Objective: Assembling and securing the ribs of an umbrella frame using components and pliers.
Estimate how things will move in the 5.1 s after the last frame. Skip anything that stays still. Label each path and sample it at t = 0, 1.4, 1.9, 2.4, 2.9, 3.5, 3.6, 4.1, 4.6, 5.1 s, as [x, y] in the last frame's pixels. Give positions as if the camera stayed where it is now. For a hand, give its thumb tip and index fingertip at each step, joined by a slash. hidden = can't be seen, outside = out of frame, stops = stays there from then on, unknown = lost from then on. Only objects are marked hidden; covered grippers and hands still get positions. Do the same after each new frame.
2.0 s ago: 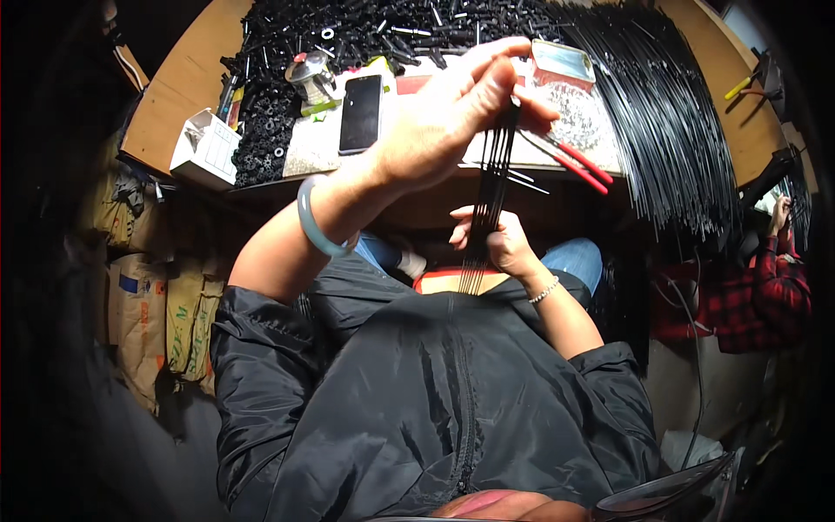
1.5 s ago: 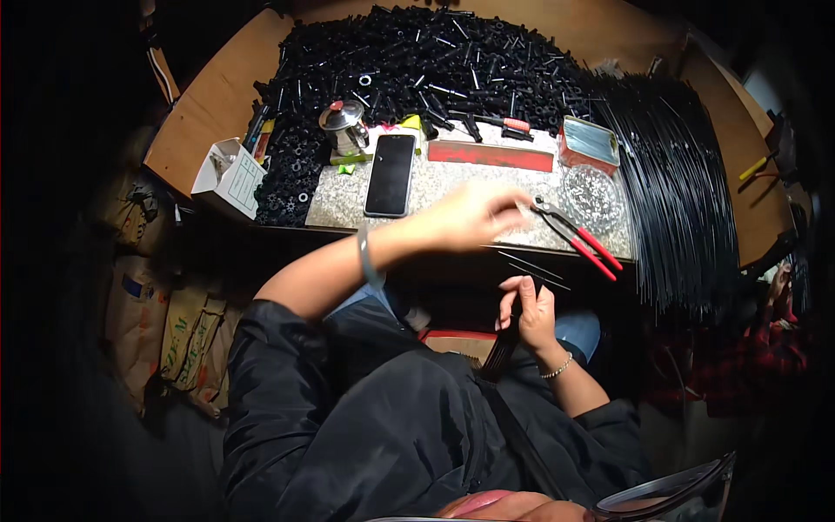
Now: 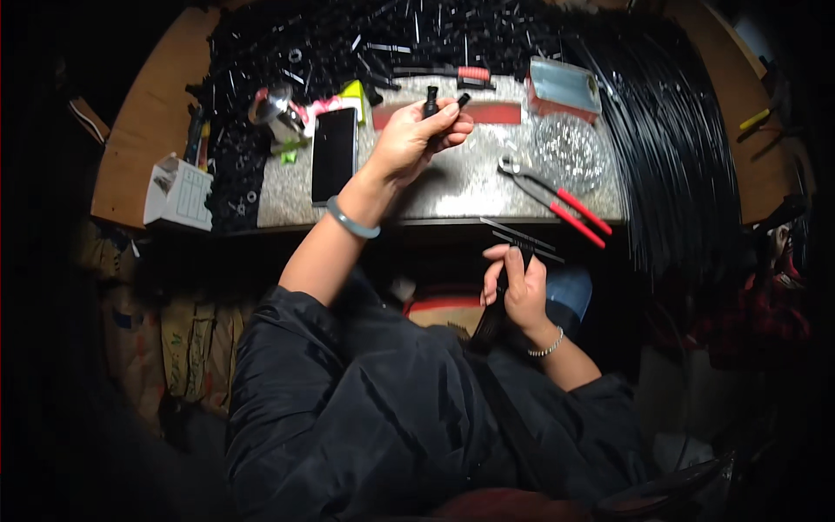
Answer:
bundle of black umbrella ribs: [491, 326] [459, 352] stops
slim black plastic tube fitting: [454, 111] [438, 247] [444, 244] [446, 245] [446, 249] [452, 262] [451, 263] [451, 261] [451, 267] [456, 260]
thick black plastic umbrella hub: [431, 110] [416, 237] [417, 237] [417, 237] [416, 244] [400, 266] [399, 272] [406, 274] [404, 275] [411, 265]
left hand: [451, 106]/[458, 108] [433, 242]/[449, 220] [442, 241]/[458, 236] [441, 242]/[456, 217] [443, 249]/[458, 242] [430, 265]/[455, 247] [427, 271]/[453, 247] [449, 282]/[452, 252] [444, 285]/[453, 259] [445, 276]/[449, 263]
right hand: [511, 248]/[486, 255] [464, 295]/[454, 290] [467, 290]/[455, 287] [467, 291]/[454, 286] [465, 293]/[452, 287] [461, 298]/[447, 290] [460, 299]/[448, 290] [464, 301]/[449, 293] [465, 296]/[445, 298] [475, 288]/[445, 297]

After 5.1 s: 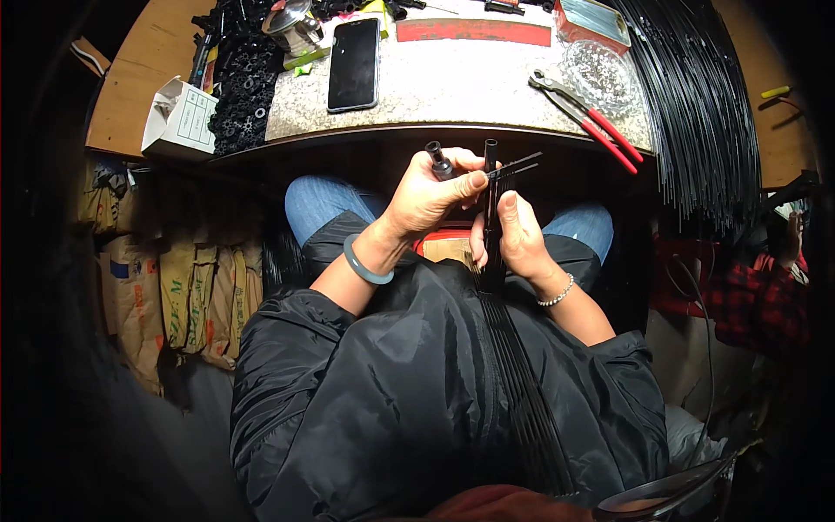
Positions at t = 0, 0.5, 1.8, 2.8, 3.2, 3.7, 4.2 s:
thick black plastic umbrella hub: [441, 163] [443, 156] [444, 191] [492, 121] [495, 124] stops
left hand: [480, 176]/[483, 164] [478, 171]/[488, 164] [487, 180]/[484, 171] [489, 105]/[511, 107] [495, 111]/[513, 104] [498, 127]/[512, 133] [501, 143]/[514, 144]
right hand: [513, 190]/[474, 206] [514, 186]/[473, 210] [519, 182]/[484, 229] [512, 180]/[480, 225] [513, 179]/[482, 225] stops

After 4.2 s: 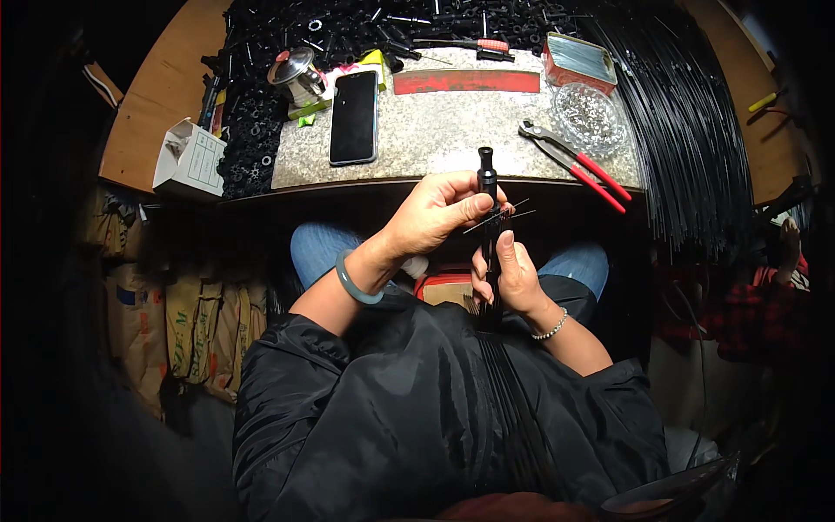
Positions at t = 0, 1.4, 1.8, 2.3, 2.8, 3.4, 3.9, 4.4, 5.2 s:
thick black plastic umbrella hub: [487, 180] [502, 193] [504, 198] [512, 203] [515, 198] [514, 196] [513, 199] stops
left hand: [489, 198]/[502, 197] [498, 237]/[511, 197] [496, 240]/[512, 207] [497, 251]/[510, 209] [504, 248]/[515, 206] [499, 249]/[513, 213] [498, 254]/[512, 215] [495, 257]/[507, 213] [489, 254]/[502, 212]
right hand: [509, 230]/[481, 274] [518, 233]/[488, 275] [518, 238]/[488, 278] [522, 241]/[491, 284] [525, 235]/[493, 279] [525, 236]/[491, 279] [524, 242]/[490, 283] [522, 243]/[488, 287] [523, 244]/[491, 290]

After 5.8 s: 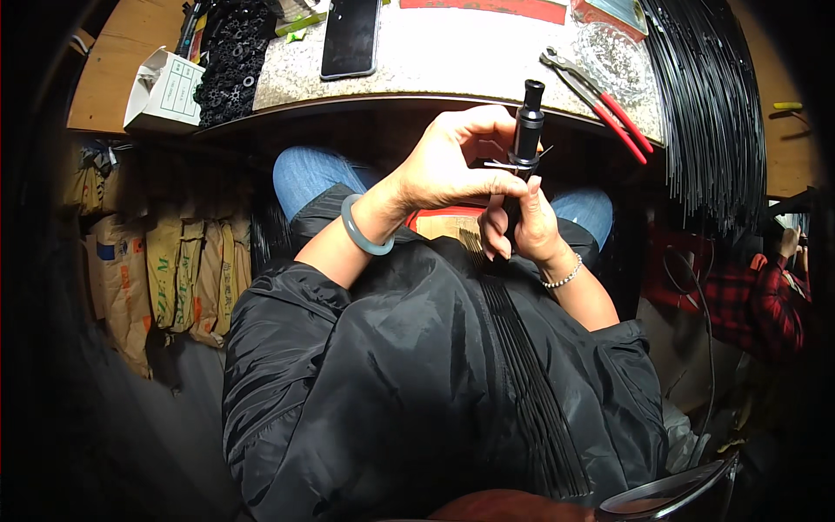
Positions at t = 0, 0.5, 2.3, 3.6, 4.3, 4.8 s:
bundle of black umbrella ribs: [498, 261] [498, 261] [511, 189] [484, 160] [490, 158] [485, 163]
thick black plastic umbrella hub: [528, 125] [527, 125] [542, 97] [522, 70] [516, 69] [505, 67]
left hand: [519, 198]/[535, 148] [500, 181]/[520, 137] [506, 131]/[538, 134] [504, 109]/[503, 83] [504, 117]/[507, 87] [503, 111]/[493, 84]
right hand: [542, 178]/[497, 223] [543, 177]/[502, 225] [542, 157]/[493, 193] [520, 140]/[510, 127] [506, 127]/[497, 128] [506, 132]/[501, 126]

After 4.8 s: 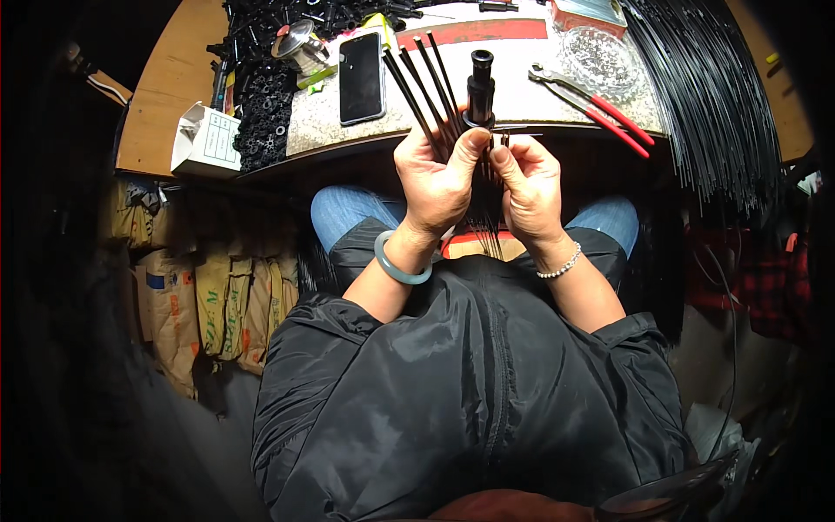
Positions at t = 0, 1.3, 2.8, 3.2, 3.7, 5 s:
bundle of black umbrella ribs: [478, 180] [474, 177] [446, 159] [448, 160] [443, 158] [408, 135]
red-handled pliers: [591, 106] [591, 106] [591, 106] [591, 106] [591, 106] [535, 149]
thick black plastic umbrella hub: [480, 91] [469, 102] [443, 115] [445, 119] [427, 106] [392, 90]
left hand: [483, 131]/[472, 109] [467, 144]/[465, 108] [488, 130]/[496, 107] [498, 154]/[485, 157] [482, 120]/[488, 96] [436, 111]/[445, 92]
right hand: [493, 149]/[490, 145] [493, 146]/[481, 141] [456, 208]/[515, 96] [465, 167]/[485, 139] [482, 164]/[489, 158] [583, 191]/[581, 156]

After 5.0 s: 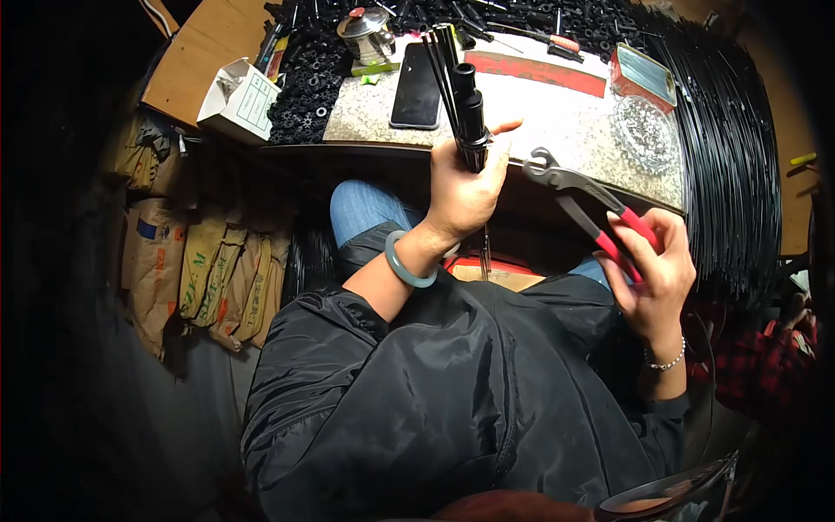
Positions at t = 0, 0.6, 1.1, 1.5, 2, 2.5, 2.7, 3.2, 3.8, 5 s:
bundle of black umbrella ribs: [472, 159] [476, 164] [484, 182] [485, 189] [491, 190] [499, 196] [501, 194] [503, 193] [508, 200] [494, 185]
red-handled pliers: [590, 209] [570, 204] [559, 265] [556, 266] [557, 248] [574, 241] [576, 235] [601, 161] [583, 177] [596, 225]
thick black plastic umbrella hub: [470, 111] [475, 112] [494, 140] [494, 148] [502, 148] [518, 161] [529, 165] [512, 154] [519, 166] [501, 142]
left hand: [505, 145]/[518, 130] [516, 158]/[525, 154] [530, 176]/[541, 177] [530, 181]/[546, 169] [531, 184]/[548, 171] [533, 193]/[549, 179] [531, 186]/[547, 166] [548, 208]/[551, 192] [553, 205]/[555, 172] [535, 167]/[547, 147]
right hand: [612, 253]/[622, 223] [603, 247]/[619, 231] [583, 355]/[586, 323] [566, 353]/[552, 295] [574, 292]/[573, 232] [586, 279]/[597, 286] [600, 270]/[614, 258] [520, 222]/[536, 184] [527, 221]/[537, 209] [621, 256]/[626, 241]

